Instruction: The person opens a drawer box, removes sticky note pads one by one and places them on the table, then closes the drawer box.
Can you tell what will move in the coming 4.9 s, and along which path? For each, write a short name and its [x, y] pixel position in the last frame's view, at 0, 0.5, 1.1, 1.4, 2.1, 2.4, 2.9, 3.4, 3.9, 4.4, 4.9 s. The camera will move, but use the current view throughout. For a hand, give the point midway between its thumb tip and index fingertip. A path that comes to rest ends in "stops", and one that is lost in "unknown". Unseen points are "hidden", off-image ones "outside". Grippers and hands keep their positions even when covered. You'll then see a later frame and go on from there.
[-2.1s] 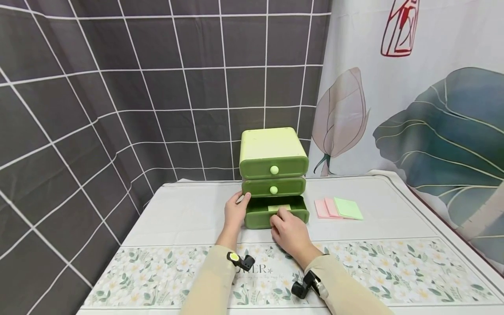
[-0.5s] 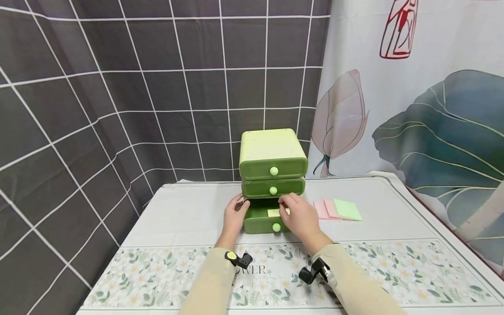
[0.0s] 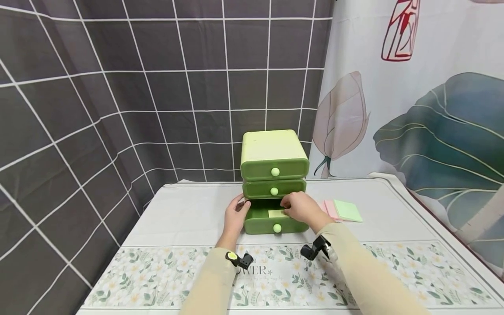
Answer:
yellow sticky note pad: [278, 214] [278, 214] [278, 213] [278, 213] [278, 212] [277, 212] [276, 213] [276, 212] [277, 211] [281, 210] [289, 203]
right hand: [286, 209] [285, 212] [287, 211] [286, 207] [292, 214] [291, 212] [286, 215] [286, 212] [286, 211] [290, 206] [303, 198]

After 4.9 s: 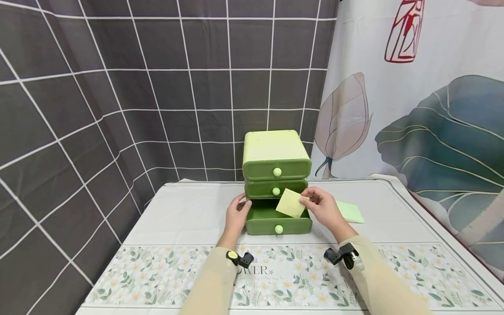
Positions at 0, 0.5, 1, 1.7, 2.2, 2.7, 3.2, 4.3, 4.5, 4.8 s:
yellow sticky note pad: [291, 203] [298, 200] [316, 198] [348, 196] [356, 203] [357, 208] [358, 209] stops
right hand: [305, 199] [312, 196] [328, 197] [364, 198] [373, 203] [376, 207] [378, 212] [376, 212] [367, 204] [330, 199]

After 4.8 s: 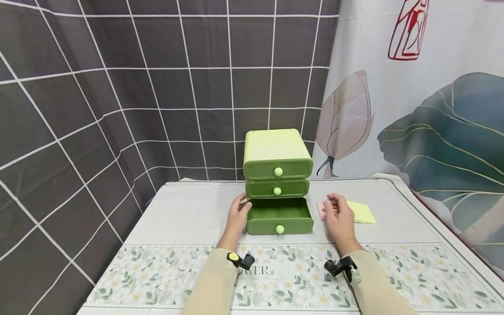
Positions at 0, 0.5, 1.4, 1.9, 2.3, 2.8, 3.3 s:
green drawer with round knob: [279, 220] [278, 221] [279, 213] [278, 210] [277, 208] stops
right hand: [331, 198] [309, 206] [305, 200] stops

